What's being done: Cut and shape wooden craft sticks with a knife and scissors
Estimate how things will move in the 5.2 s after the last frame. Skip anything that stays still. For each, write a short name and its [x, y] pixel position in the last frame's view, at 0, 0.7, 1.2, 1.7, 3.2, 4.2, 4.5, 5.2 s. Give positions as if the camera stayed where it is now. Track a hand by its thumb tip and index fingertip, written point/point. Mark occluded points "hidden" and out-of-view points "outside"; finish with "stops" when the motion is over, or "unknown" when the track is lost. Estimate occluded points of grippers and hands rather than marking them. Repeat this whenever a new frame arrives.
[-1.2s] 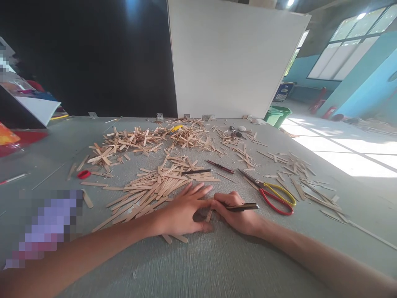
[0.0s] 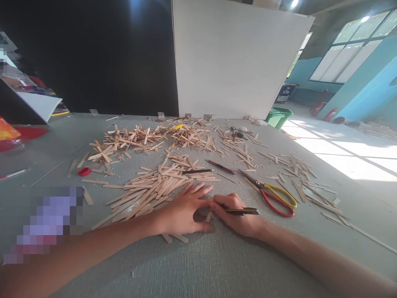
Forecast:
wooden craft stick: [210, 215] [209, 215] [210, 215] [211, 210] [202, 173] [208, 181] stops
black pen: [239, 211] [241, 209] [239, 216] [241, 212] [226, 193] [226, 196] stops
left hand: [212, 233]/[219, 208] [211, 231]/[219, 209] [214, 232]/[224, 205] [214, 232]/[219, 196] [209, 185]/[205, 165] [215, 196]/[211, 172] stops
right hand: [210, 204]/[221, 216] [212, 202]/[222, 216] [211, 210]/[212, 220] [212, 206]/[224, 217] [238, 203]/[217, 188] [240, 205]/[221, 193] [240, 206]/[221, 190] [243, 205]/[222, 191]

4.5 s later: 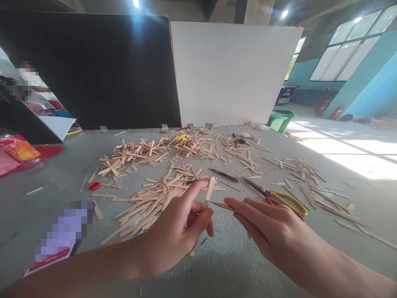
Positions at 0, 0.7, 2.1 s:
black pen: [226, 207] [227, 207] [215, 202]
left hand: [216, 207]/[213, 183] [217, 208]/[212, 184] [216, 207]/[212, 201]
right hand: [242, 216]/[223, 201] [246, 216]/[224, 201] [234, 205]/[226, 210]

